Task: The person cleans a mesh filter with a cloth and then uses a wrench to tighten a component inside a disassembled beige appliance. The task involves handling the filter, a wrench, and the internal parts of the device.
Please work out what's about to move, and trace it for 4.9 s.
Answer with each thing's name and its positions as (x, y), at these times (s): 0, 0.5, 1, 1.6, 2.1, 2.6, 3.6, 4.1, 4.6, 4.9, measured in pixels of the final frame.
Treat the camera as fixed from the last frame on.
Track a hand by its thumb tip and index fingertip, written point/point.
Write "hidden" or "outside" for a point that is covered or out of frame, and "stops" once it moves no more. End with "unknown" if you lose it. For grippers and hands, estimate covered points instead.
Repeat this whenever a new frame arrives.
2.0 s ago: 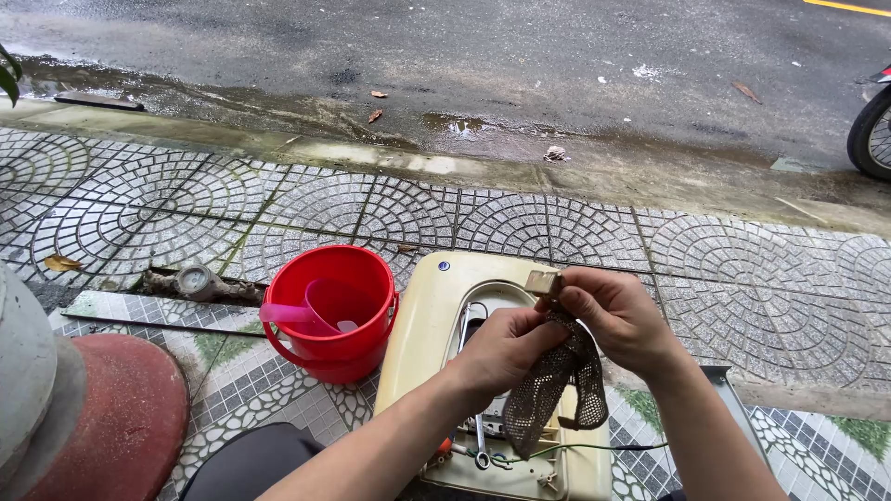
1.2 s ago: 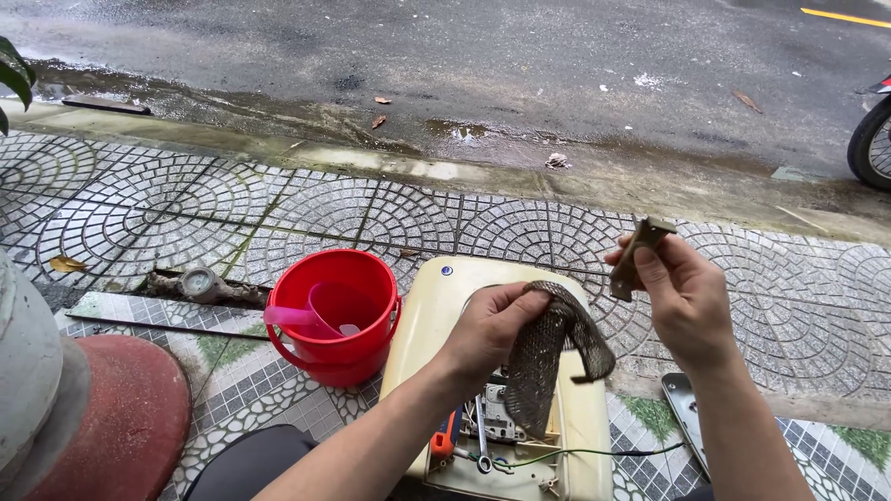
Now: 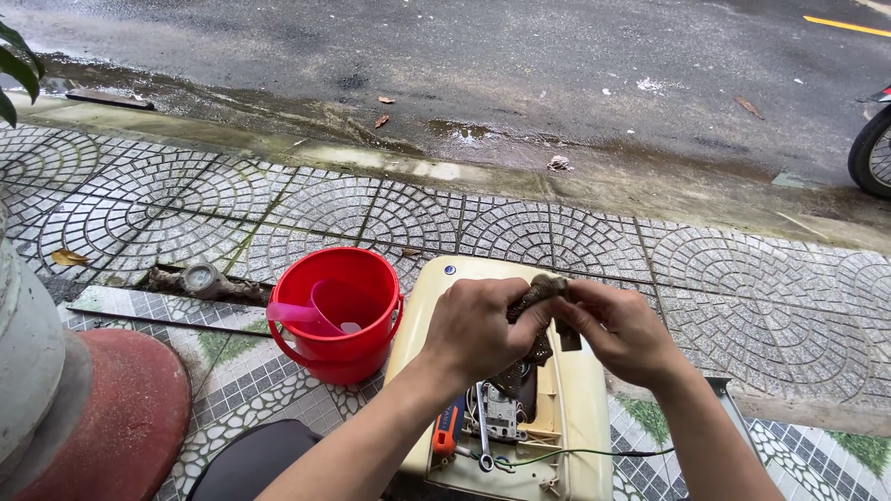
dark mesh scouring cloth: (537, 299) (545, 308) (550, 325) (549, 297) (550, 317) (541, 329) (537, 334) stops
small metal bracket: (565, 323) (574, 286) (574, 294) (554, 295) (555, 304) (551, 308) (553, 320) stops
left hand: (560, 305)/(517, 318) (533, 283)/(560, 267) (541, 318)/(545, 293) (532, 298)/(524, 297) (537, 301)/(530, 307) (531, 309)/(525, 310) (527, 313)/(532, 316) stops
right hand: (563, 302)/(553, 309) (570, 300)/(563, 270) (572, 290)/(573, 272) (558, 312)/(565, 280) (556, 310)/(546, 292) (551, 321)/(543, 296) (547, 336)/(538, 302) stops

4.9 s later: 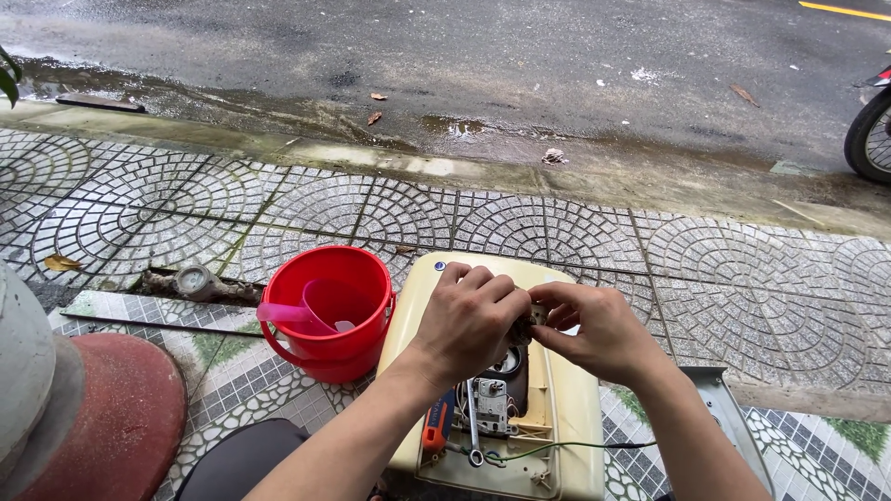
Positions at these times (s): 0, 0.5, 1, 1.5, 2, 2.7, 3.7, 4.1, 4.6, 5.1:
left hand: (509, 311)/(517, 308) (511, 317)/(516, 311) (508, 319)/(517, 313) (506, 320)/(517, 313) (507, 318)/(516, 314) (506, 322)/(515, 314) (511, 329)/(515, 318) stops
right hand: (535, 331)/(528, 302) (535, 333)/(526, 305) (536, 335)/(527, 306) (532, 339)/(527, 311) (533, 339)/(526, 312) (532, 340)/(529, 317) (529, 343)/(533, 329) stops

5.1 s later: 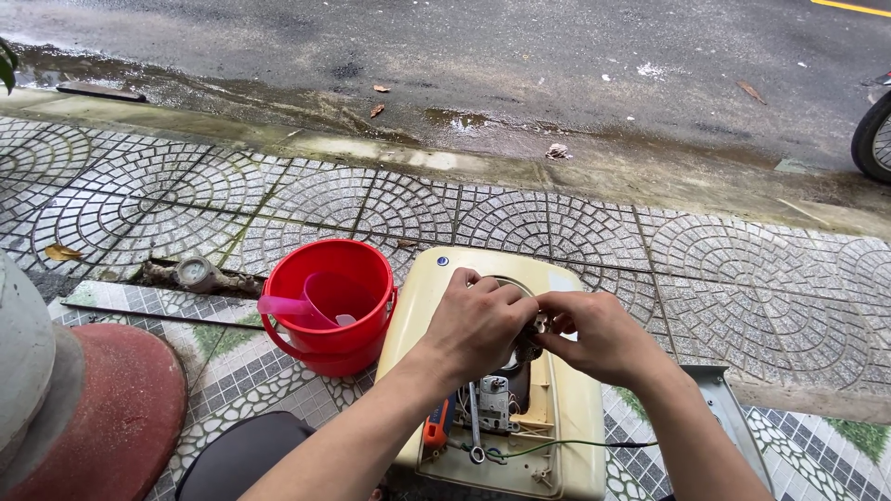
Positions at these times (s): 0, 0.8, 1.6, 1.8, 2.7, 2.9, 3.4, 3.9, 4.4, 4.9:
right hand: (537, 336)/(544, 324) (536, 340)/(541, 327) (540, 334)/(539, 328) (546, 335)/(533, 314) (543, 333)/(530, 303) (542, 335)/(530, 305) (543, 338)/(533, 320) stops

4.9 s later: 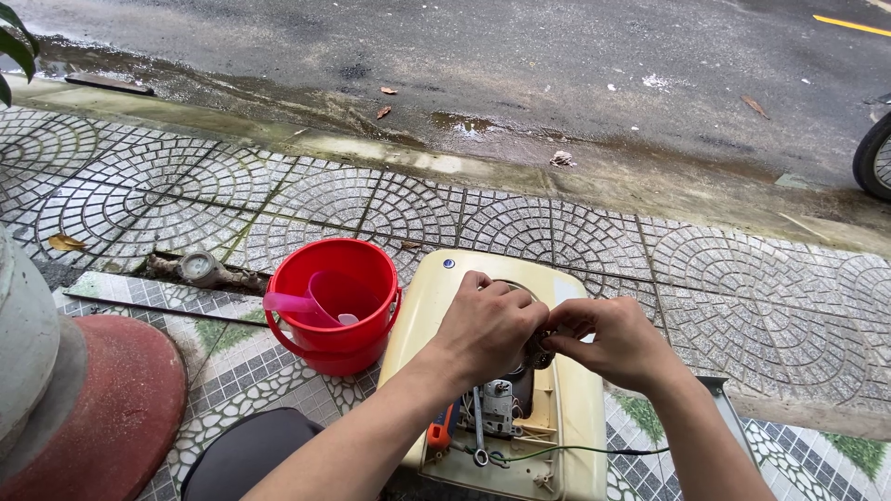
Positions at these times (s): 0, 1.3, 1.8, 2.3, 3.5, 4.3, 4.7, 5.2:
dark mesh scouring cloth: (537, 349) (536, 355) (537, 357) (538, 354) (516, 302) (543, 325) (535, 320) (522, 293)
small metal bracket: (547, 334) (544, 339) (546, 341) (545, 339) (550, 316) (571, 321) (565, 319) (551, 307)
left hand: (521, 329)/(531, 320) (522, 337)/(532, 325) (521, 339)/(533, 327) (523, 336)/(534, 323) (507, 284)/(518, 271) (525, 313)/(552, 299) (517, 318)/(550, 298) (532, 289)/(536, 287)
right hand: (547, 343)/(542, 331) (549, 345)/(549, 338) (547, 343)/(556, 344) (548, 342)/(551, 338) (553, 343)/(561, 327) (551, 350)/(566, 334) (560, 339)/(592, 317) (559, 332)/(585, 313)

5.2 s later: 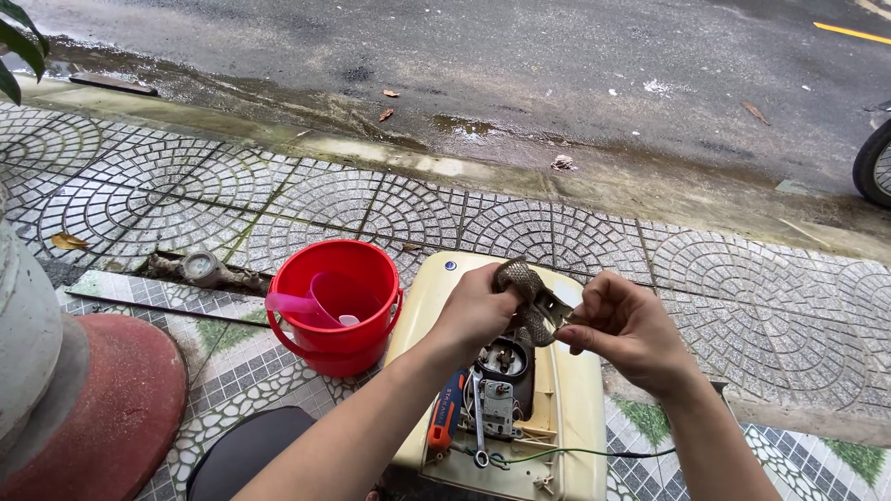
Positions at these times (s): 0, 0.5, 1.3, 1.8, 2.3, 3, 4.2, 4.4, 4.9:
dark mesh scouring cloth: (525, 295) (518, 286) (551, 277) (532, 284) (531, 285) (540, 285) (518, 273) (537, 275) (556, 296)
small metal bracket: (554, 309) (549, 307) (558, 306) (551, 304) (549, 305) (555, 322) (535, 311) (545, 308) (569, 326)
left hand: (535, 291)/(539, 289) (546, 284)/(534, 276) (524, 250)/(549, 264) (531, 287)/(507, 267) (544, 288)/(510, 261) (544, 295)/(515, 277) (517, 256)/(500, 255) (535, 273)/(519, 253) (554, 323)/(530, 297)
right hand: (562, 334)/(587, 316) (552, 346)/(574, 329) (556, 299)/(550, 312) (545, 314)/(548, 330) (545, 313)/(545, 325) (546, 320)/(551, 331) (546, 332)/(540, 331) (556, 321)/(549, 318) (556, 305)/(548, 328)

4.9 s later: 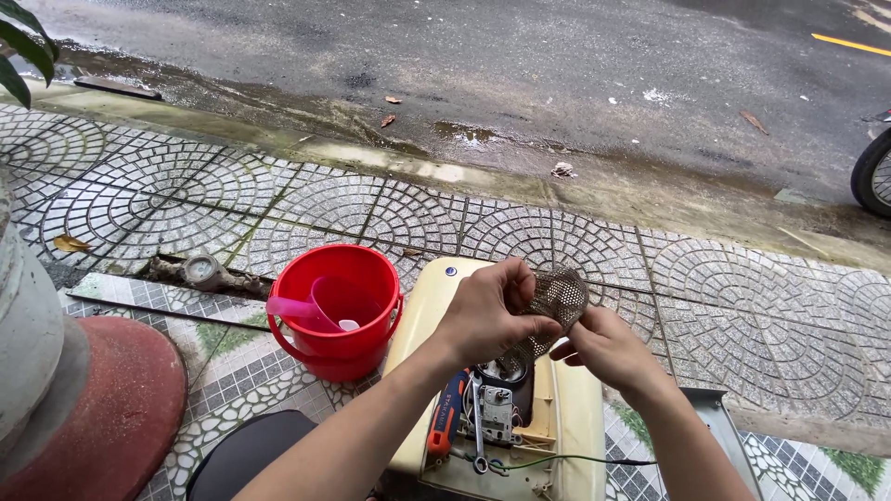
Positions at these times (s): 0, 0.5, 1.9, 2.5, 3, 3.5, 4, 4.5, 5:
dark mesh scouring cloth: (555, 302) (556, 341) (548, 300) (545, 304) (555, 314) (560, 319) (537, 321) (528, 294) (509, 275)
small metal bracket: (568, 331) (572, 341) (554, 356) (547, 362) (536, 379) (549, 368) (541, 364) (547, 338) (555, 309)
left hand: (553, 328)/(530, 302) (571, 364)/(549, 332) (556, 287)/(539, 285) (545, 277)/(536, 274) (557, 301)/(549, 286) (560, 316)/(553, 289) (504, 323)/(525, 308) (511, 291)/(515, 278) (497, 271)/(496, 257)
right hand: (555, 311)/(547, 334) (564, 328)/(553, 344) (555, 331)/(551, 351) (542, 337)/(545, 361) (535, 366)/(549, 373) (549, 357)/(557, 371) (529, 346)/(533, 362) (547, 332)/(549, 348) (553, 308)/(554, 322)

